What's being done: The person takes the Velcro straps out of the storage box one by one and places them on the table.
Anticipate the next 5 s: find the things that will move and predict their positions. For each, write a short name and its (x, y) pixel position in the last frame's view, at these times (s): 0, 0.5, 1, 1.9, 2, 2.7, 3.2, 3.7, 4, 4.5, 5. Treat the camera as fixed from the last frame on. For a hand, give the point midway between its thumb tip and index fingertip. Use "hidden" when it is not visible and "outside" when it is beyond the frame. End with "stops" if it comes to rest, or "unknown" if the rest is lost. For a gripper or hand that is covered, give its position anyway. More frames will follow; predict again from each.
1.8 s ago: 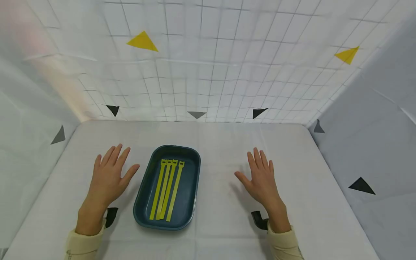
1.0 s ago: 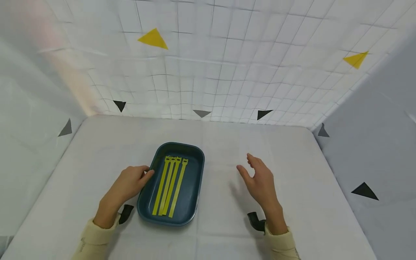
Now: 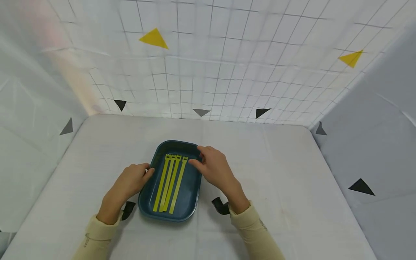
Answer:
yellow Velcro strap: (178, 185) (178, 185) (178, 185) (178, 185) (178, 185) (178, 185) (179, 185) (180, 183) (176, 181) (175, 179) (174, 176)
right hand: (197, 155) (185, 154) (182, 161) (182, 171) (183, 172) (183, 172) (183, 173) (184, 166) (183, 168) (181, 166) (180, 163)

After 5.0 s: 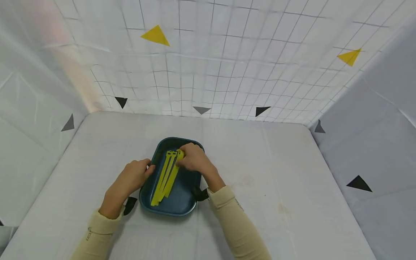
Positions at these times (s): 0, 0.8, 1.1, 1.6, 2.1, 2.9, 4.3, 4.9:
yellow Velcro strap: (175, 172) (180, 168) (178, 165) (180, 162) (187, 158) (191, 158) (205, 160) (211, 161)
right hand: (181, 159) (186, 150) (183, 155) (185, 157) (187, 151) (194, 148) (209, 149) (215, 150)

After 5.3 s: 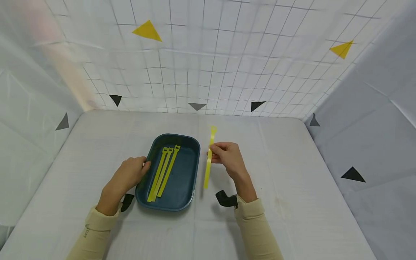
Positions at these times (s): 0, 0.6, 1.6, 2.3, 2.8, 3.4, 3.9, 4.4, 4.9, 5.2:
yellow Velcro strap: (209, 157) (211, 163) (211, 172) (210, 178) stops
right hand: (214, 147) (215, 153) (215, 164) (214, 168) (215, 170) (215, 167) (214, 155) (205, 148) (190, 144) (181, 143)

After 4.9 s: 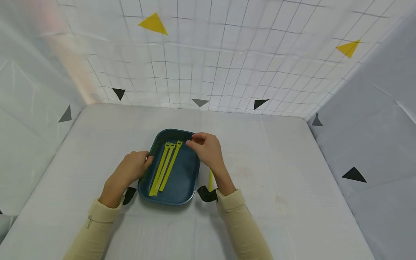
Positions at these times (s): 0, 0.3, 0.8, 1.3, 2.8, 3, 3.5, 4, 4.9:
right hand: (193, 140) (185, 139) (176, 136) (178, 140) (181, 152) (181, 151) (177, 150) (176, 148) (177, 139)

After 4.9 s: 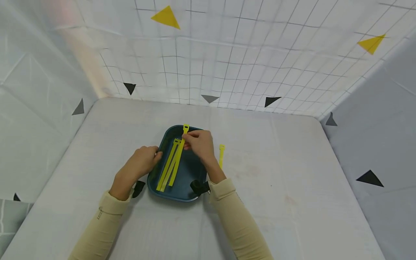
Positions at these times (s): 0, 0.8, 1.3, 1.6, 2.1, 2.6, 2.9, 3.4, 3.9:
yellow Velcro strap: (179, 155) (185, 152) (190, 153) (192, 153) (195, 152) (206, 152) (210, 153) (215, 156) (220, 159)
right hand: (187, 136) (194, 131) (199, 132) (201, 132) (205, 132) (216, 133) (220, 134) (225, 138) (229, 140)

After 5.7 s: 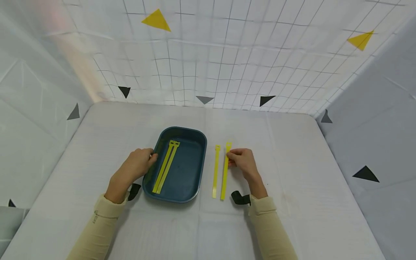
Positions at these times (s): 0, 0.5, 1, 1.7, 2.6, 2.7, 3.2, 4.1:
right hand: (231, 154) (230, 154) (231, 156) (233, 157) (234, 151) (233, 150) (231, 143) (222, 138)

